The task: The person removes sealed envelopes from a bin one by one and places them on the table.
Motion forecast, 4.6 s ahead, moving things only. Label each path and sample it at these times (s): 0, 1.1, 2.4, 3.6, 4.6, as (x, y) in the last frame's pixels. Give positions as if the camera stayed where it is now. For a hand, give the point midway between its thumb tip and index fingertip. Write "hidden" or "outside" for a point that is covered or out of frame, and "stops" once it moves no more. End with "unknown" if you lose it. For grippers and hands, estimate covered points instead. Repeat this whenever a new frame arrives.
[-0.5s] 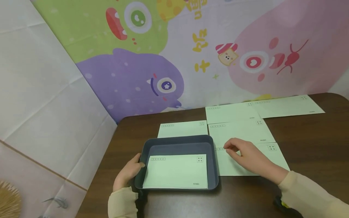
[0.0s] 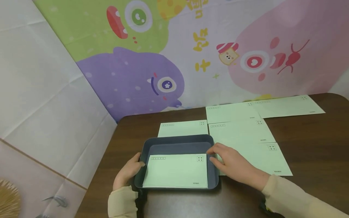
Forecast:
pale green envelope: (176, 171) (176, 171) (176, 170) (176, 161) (177, 157)
right hand: (205, 154) (196, 165) (196, 162) (199, 148) (202, 147)

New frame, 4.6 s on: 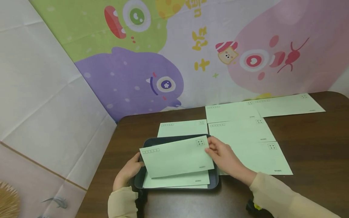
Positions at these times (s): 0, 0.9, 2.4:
pale green envelope: (177, 157) (192, 155) (256, 127)
right hand: (202, 146) (218, 131) (282, 110)

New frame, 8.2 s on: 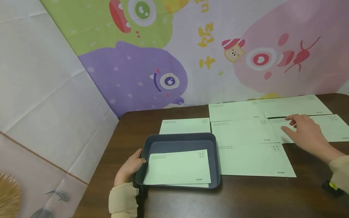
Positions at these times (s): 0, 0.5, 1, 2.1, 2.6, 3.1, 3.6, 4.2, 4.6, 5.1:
right hand: (276, 123) (244, 134) (221, 143) (200, 157) (201, 159) (201, 158) (199, 152) (200, 153) (201, 152) (206, 144)

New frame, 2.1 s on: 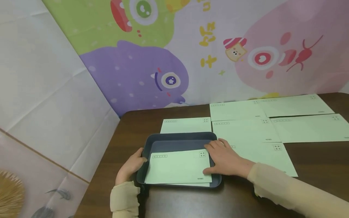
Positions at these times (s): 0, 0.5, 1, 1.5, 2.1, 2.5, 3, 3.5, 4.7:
pale green envelope: (179, 167) (179, 167) (179, 166) (179, 166) (178, 166) (178, 164) (182, 161) (196, 160) (257, 148)
right hand: (201, 156) (202, 158) (202, 158) (200, 152) (201, 153) (202, 151) (207, 143) (221, 136) (281, 130)

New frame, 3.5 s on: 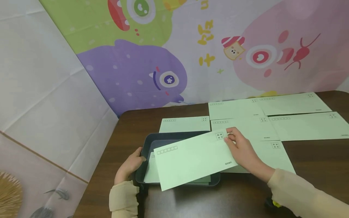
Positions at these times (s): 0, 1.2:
pale green envelope: (195, 159) (255, 147)
right hand: (220, 134) (279, 128)

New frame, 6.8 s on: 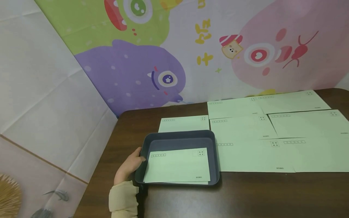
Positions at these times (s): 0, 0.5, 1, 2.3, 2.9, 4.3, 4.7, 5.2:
pale green envelope: (178, 166) (178, 166) (178, 166) (178, 166) (177, 166) (177, 162) (178, 159) (182, 148)

